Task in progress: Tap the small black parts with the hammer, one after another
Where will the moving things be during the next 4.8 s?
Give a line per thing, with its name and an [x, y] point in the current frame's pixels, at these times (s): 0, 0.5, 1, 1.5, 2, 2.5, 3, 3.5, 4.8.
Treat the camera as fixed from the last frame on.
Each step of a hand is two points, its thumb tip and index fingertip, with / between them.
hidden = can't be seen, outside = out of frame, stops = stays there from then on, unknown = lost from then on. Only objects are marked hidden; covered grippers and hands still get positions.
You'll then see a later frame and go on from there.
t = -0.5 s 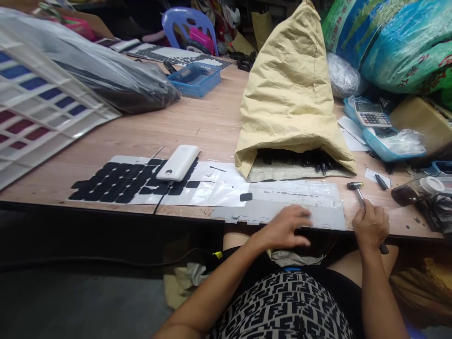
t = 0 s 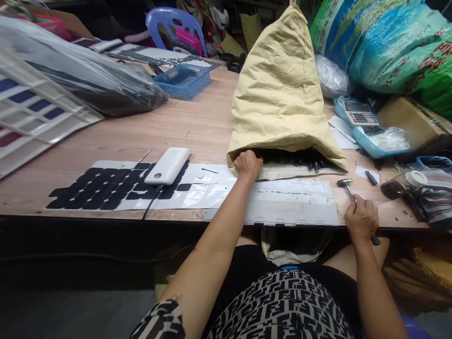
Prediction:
small metal hammer: [352, 199] [353, 199] [353, 201] [307, 211] [322, 205] [350, 195] [350, 195] [350, 196] [311, 209]
small black part: hidden [291, 195] [294, 194] [290, 194] [294, 193] [293, 195] [295, 238] hidden hidden
left hand: [260, 159]/[254, 160] [287, 199]/[291, 194] [294, 197]/[295, 192] [294, 197]/[296, 192] [294, 197]/[296, 192] [294, 200]/[296, 195] [297, 249]/[302, 237] [266, 158]/[261, 160] [296, 195]/[297, 191]
right hand: [355, 204]/[355, 196] [355, 203]/[355, 196] [354, 210]/[354, 205] [315, 223]/[307, 209] [328, 218]/[324, 204] [354, 204]/[355, 198] [354, 205]/[355, 198] [353, 205]/[354, 198] [318, 217]/[312, 207]

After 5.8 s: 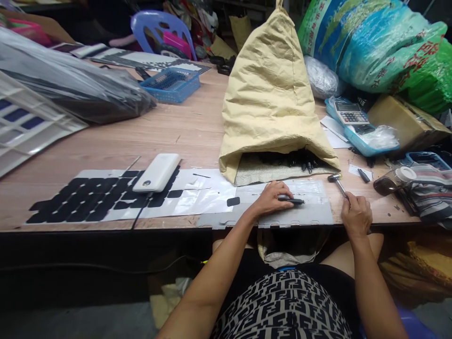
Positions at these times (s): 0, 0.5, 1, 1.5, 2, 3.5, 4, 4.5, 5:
small metal hammer: [343, 192] [343, 192] [343, 192] [342, 193] [342, 191] [337, 198] [343, 193] stops
small black part: [292, 201] [291, 221] hidden hidden hidden hidden hidden hidden hidden
small black part: hidden hidden hidden [255, 168] [296, 195] [295, 195] [296, 224] hidden hidden
left hand: [293, 207]/[293, 201] [298, 227]/[297, 222] [270, 151]/[264, 155] [261, 168]/[258, 166] [294, 199]/[295, 193] [292, 199]/[294, 195] [293, 226]/[297, 223] [293, 240]/[293, 240] [269, 165]/[264, 164]

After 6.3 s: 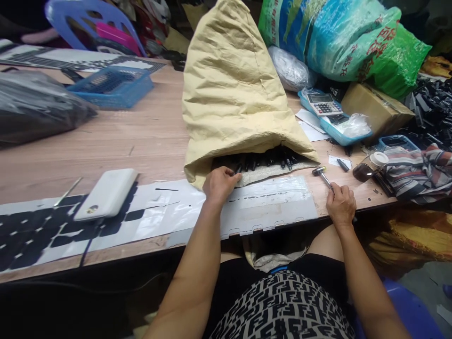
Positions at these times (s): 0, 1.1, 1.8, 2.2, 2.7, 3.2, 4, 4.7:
small metal hammer: [327, 183] [309, 193] [292, 201] [313, 185] [326, 180] [327, 179] [327, 180] [324, 185]
small black part: [236, 172] [274, 191] [273, 190] [275, 189] [276, 217] hidden hidden hidden
small black part: hidden hidden hidden hidden hidden hidden [241, 167] [273, 195]
left hand: [241, 175]/[235, 175] [277, 195]/[275, 189] [276, 193]/[278, 188] [277, 193]/[278, 189] [279, 225]/[280, 218] [279, 247]/[277, 239] [242, 169]/[241, 170] [274, 199]/[273, 194]
right hand: [331, 191]/[331, 184] [314, 201]/[309, 192] [299, 210]/[292, 199] [319, 194]/[315, 185] [332, 188]/[330, 181] [332, 188]/[331, 181] [332, 188]/[331, 181] [326, 192]/[324, 184]

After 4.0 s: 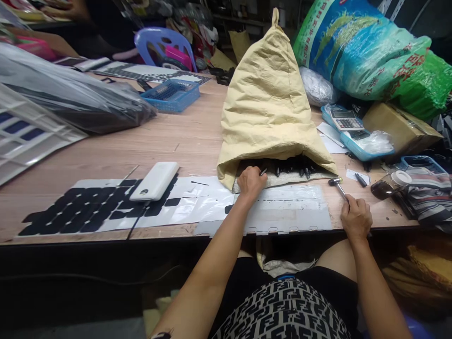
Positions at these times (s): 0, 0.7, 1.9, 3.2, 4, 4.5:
small metal hammer: [343, 194] [340, 198] [330, 194] [331, 191] [331, 191] [302, 215]
small black part: [263, 172] [289, 202] [287, 204] hidden hidden hidden
left hand: [264, 174]/[262, 175] [290, 206]/[290, 200] [289, 208]/[288, 203] [281, 168]/[277, 170] [289, 208]/[290, 197] [288, 208]/[287, 188]
right hand: [348, 202]/[347, 195] [342, 205]/[340, 197] [336, 202]/[333, 196] [337, 197]/[336, 191] [336, 198]/[335, 193] [309, 223]/[301, 214]

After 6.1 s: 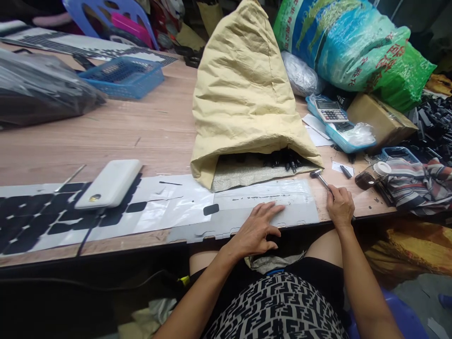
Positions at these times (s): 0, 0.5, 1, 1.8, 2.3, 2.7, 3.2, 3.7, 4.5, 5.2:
small metal hammer: [325, 185] [325, 186] [325, 186] [315, 191] [287, 208] [293, 206] [321, 186] stops
small black part: hidden hidden [262, 167] [274, 194] [271, 193] [272, 193] [272, 196] [277, 242] hidden hidden
left hand: [276, 249]/[280, 240] [267, 162]/[266, 161] [261, 172]/[261, 167] [276, 199]/[277, 194] [276, 197]/[276, 194] [276, 197]/[278, 192] [277, 200]/[277, 195] [278, 249]/[283, 242] unknown
right hand: [331, 193]/[329, 186] [331, 193]/[328, 186] [331, 194]/[329, 186] [318, 199]/[315, 191] [295, 214]/[287, 204] [301, 213]/[294, 204] [328, 193]/[325, 187] stops

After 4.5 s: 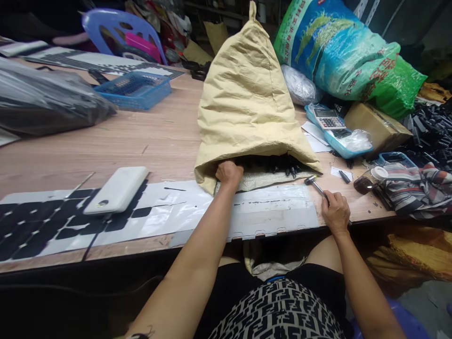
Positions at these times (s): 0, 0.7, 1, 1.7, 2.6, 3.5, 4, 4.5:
small metal hammer: [320, 191] [321, 190] [306, 196] [292, 208] [323, 189] [322, 188] [322, 188] [305, 196]
small black part: hidden [272, 199] [273, 196] [270, 196] [281, 241] hidden hidden hidden
right hand: [326, 198]/[324, 192] [326, 197]/[325, 191] [311, 204]/[308, 197] [298, 213]/[293, 207] [327, 195]/[327, 189] [328, 196]/[327, 190] [327, 195]/[327, 189] [309, 202]/[305, 195]

